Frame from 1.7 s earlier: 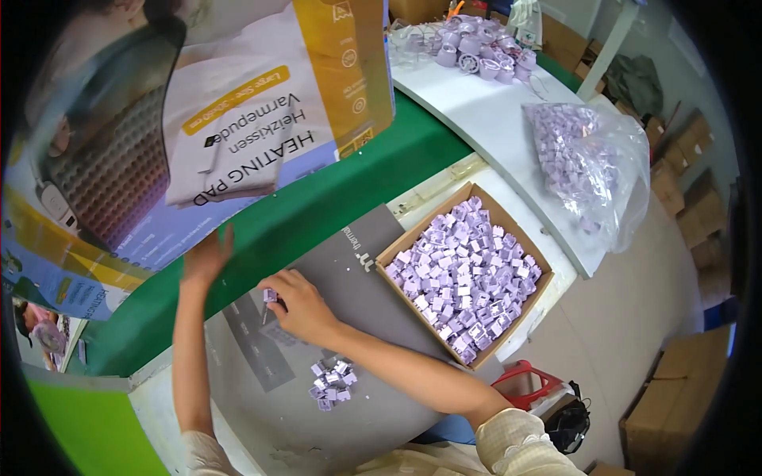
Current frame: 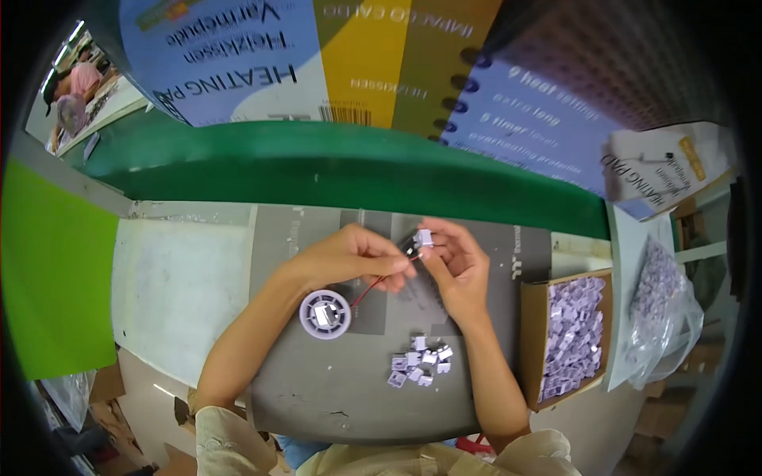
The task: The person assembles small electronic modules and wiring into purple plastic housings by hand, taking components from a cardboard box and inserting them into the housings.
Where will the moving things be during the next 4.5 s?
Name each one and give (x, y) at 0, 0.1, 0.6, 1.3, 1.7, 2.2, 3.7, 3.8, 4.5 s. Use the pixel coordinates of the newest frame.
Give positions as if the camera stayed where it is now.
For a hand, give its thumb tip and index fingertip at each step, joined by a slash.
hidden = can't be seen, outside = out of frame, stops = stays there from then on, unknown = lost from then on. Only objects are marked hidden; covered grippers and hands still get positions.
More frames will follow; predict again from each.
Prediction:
round purple housing with wires: (325, 314) (323, 316) (330, 317) (331, 317) (332, 321) (328, 316) (371, 272) (370, 271) (367, 264)
small square purple plastic cap: (424, 238) (424, 244) (424, 251) (418, 257) (420, 263) (396, 277) (407, 273) (406, 273) (400, 265)
left hand: (403, 265)/(407, 271) (401, 258)/(404, 268) (399, 251)/(411, 263) (397, 263)/(399, 277) (407, 274)/(408, 273) (327, 354)/(348, 285) (390, 308)/(384, 246) (390, 309)/(384, 247) (389, 292)/(377, 237)
right hand: (420, 251)/(425, 222) (422, 255)/(426, 227) (424, 263)/(426, 232) (418, 269)/(421, 239) (418, 277)/(420, 243) (400, 290)/(394, 261) (408, 284)/(409, 266) (407, 284)/(408, 266) (399, 280)/(410, 248)

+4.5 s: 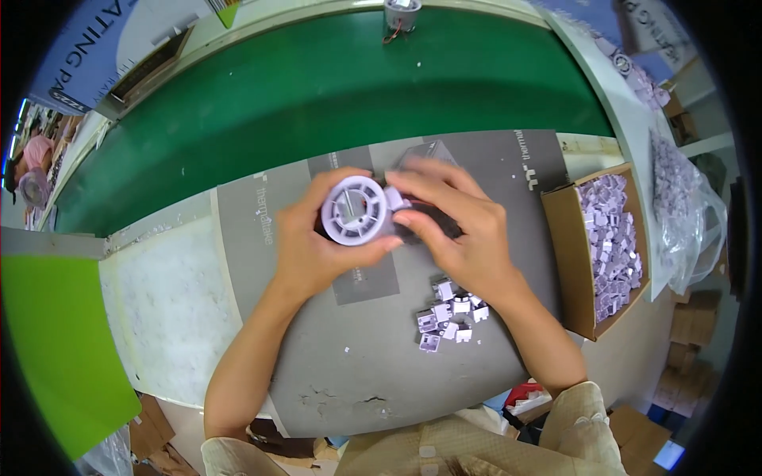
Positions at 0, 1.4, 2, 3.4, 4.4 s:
round purple housing with wires: (357, 211) (111, 206) stops
round purple housing with wires: (402, 13) (346, 25) (326, 343) (320, 298) (326, 296)
small square purple plastic cap: hidden (366, 280) (394, 195) (432, 186) (422, 182)
left hand: (392, 238)/(361, 175) (333, 38)/(358, 18) (314, 295)/(286, 268) (390, 203)/(413, 235) (360, 182)/(380, 181)
right hand: (400, 218)/(403, 175) (368, 297)/(363, 284) (400, 200)/(380, 173) (435, 204)/(426, 167) (429, 194)/(416, 161)

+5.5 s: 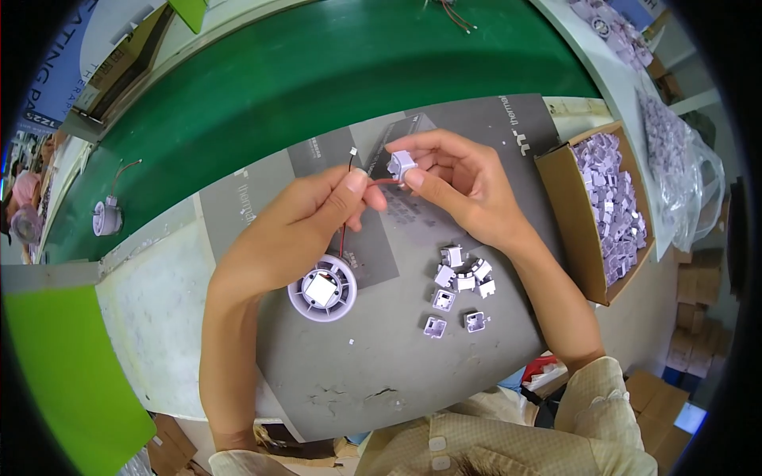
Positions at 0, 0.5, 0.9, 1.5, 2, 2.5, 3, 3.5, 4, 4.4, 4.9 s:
round purple housing with wires: (321, 288) (314, 294) (319, 293) (305, 316) (315, 317) (323, 313) (346, 278) (362, 214) (376, 198) (379, 201) (385, 191)
small square purple plastic cap: (401, 165) (401, 168) (396, 184) (397, 185) (398, 191) (384, 198) (384, 213) (393, 193) (407, 178) (411, 178) (415, 174)
left hand: (363, 178)/(375, 213) (373, 182)/(381, 211) (382, 205)/(389, 228) (377, 196)/(389, 223) (389, 206)/(384, 220) (377, 228)/(355, 225) (339, 301)/(350, 239) (351, 253)/(349, 170) (372, 237)/(369, 160) (377, 244)/(372, 156) (383, 240)/(370, 145)
right hand: (407, 178)/(392, 151) (409, 184)/(388, 142) (409, 198)/(384, 158) (410, 196)/(383, 162) (412, 199)/(386, 171) (398, 214)/(382, 183) (402, 228)/(387, 207) (402, 203)/(387, 152) (405, 188)/(405, 169) (414, 191)/(415, 169) (421, 192)/(421, 173)

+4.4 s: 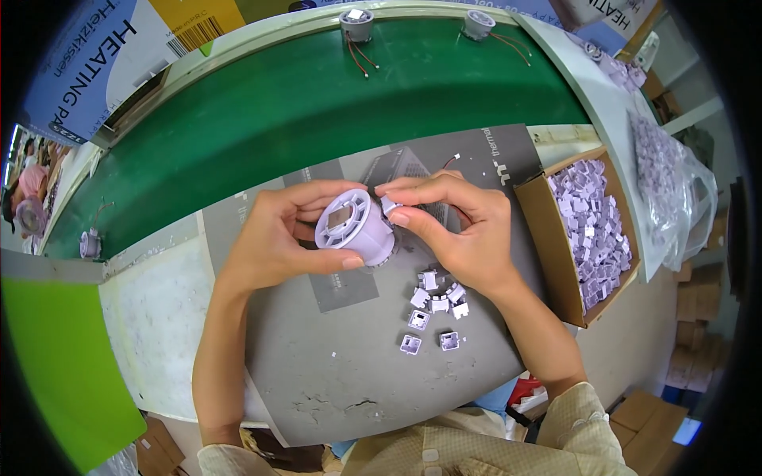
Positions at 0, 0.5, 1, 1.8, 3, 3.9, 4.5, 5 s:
round purple housing with wires: (354, 227) (357, 220) (364, 231) (211, 159) (167, 172) stops
round purple housing with wires: (356, 25) (356, 25) (356, 25) hidden (285, 65) (275, 304) (255, 289) (274, 316)
small square purple plastic cap: (391, 207) (393, 204) (399, 221) (245, 139) hidden hidden hidden hidden
small square purple plastic cap: hidden hidden hidden hidden (394, 237) (399, 212) (386, 206) (383, 202)
left hand: (358, 265)/(359, 187) (363, 261)/(357, 177) (378, 290)/(364, 182) (238, 185)/(211, 127) (260, 60)/(287, 33) (270, 310)/(267, 273) (331, 282)/(334, 267) (346, 239)/(353, 242)
right hand: (392, 219)/(394, 200) (399, 220)/(398, 203) (402, 237)/(400, 217) (410, 200)/(419, 161) (401, 241)/(376, 225) (404, 220)/(391, 176) (397, 208)/(373, 187) (389, 223)/(370, 183)

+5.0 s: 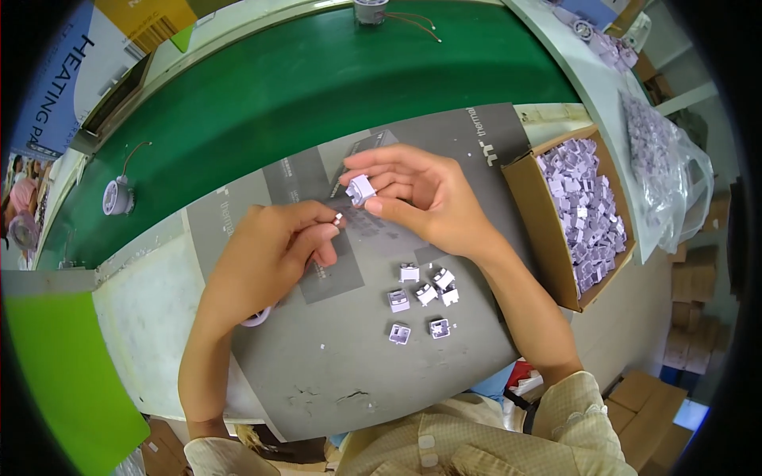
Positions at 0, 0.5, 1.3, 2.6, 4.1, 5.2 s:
round purple housing with wires: (255, 312) (251, 306) (257, 307) hidden (326, 241) (124, 188)
small square purple plastic cap: (361, 189) (350, 213) (349, 218) (351, 229) (348, 227) (150, 173)
left hand: (326, 228)/(334, 231) (332, 228)/(332, 227) (333, 228)/(333, 230) (311, 258)/(317, 251) (359, 282)/(329, 213) (162, 200)/(144, 173)
right hand: (369, 210)/(347, 170) (364, 227)/(340, 197) (362, 229)/(338, 202) (366, 241)/(339, 210) (361, 240)/(351, 217) (403, 313)/(372, 284)

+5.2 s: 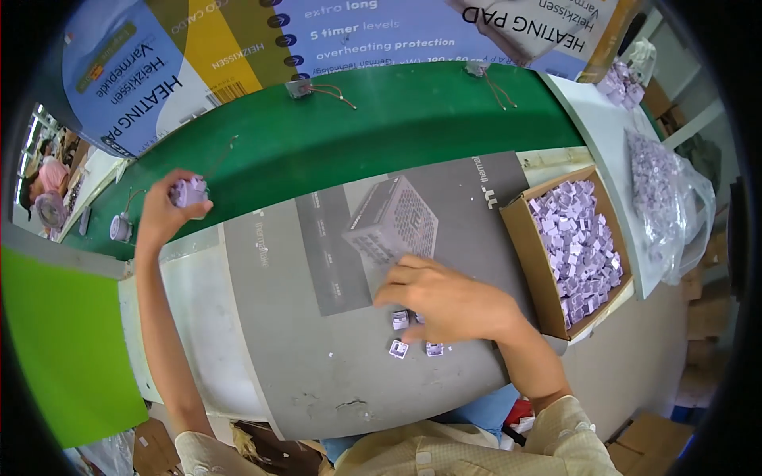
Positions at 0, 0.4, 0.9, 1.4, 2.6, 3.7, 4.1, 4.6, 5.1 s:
round purple housing with wires: (188, 192) (211, 193) (190, 195) stops
round purple housing with wires: (299, 88) (299, 88) (299, 88) (270, 99) hidden hidden hidden hidden hidden
small square purple plastic cap: (199, 186) (222, 191) (177, 218) stops
small square purple plastic cap: (400, 319) (383, 307) (388, 251) (417, 199) (403, 206) (386, 222) (380, 232) (377, 234) (378, 239)
left hand: (207, 210)/(194, 184) (219, 218)/(220, 187) (252, 111)/(236, 97) (273, 107)/(262, 97) (345, 227)/(359, 226) (365, 238)/(369, 245) (365, 241)/(366, 252) (360, 236)/(358, 243) (363, 241)/(364, 238)
right hand: (406, 331)/(382, 303) (389, 318)/(373, 304) (391, 260)/(377, 241) (416, 215)/(416, 167) (403, 217)/(397, 187) (390, 230)/(377, 208) (381, 248)/(370, 217) (380, 246)/(372, 224) (379, 249)/(372, 231)

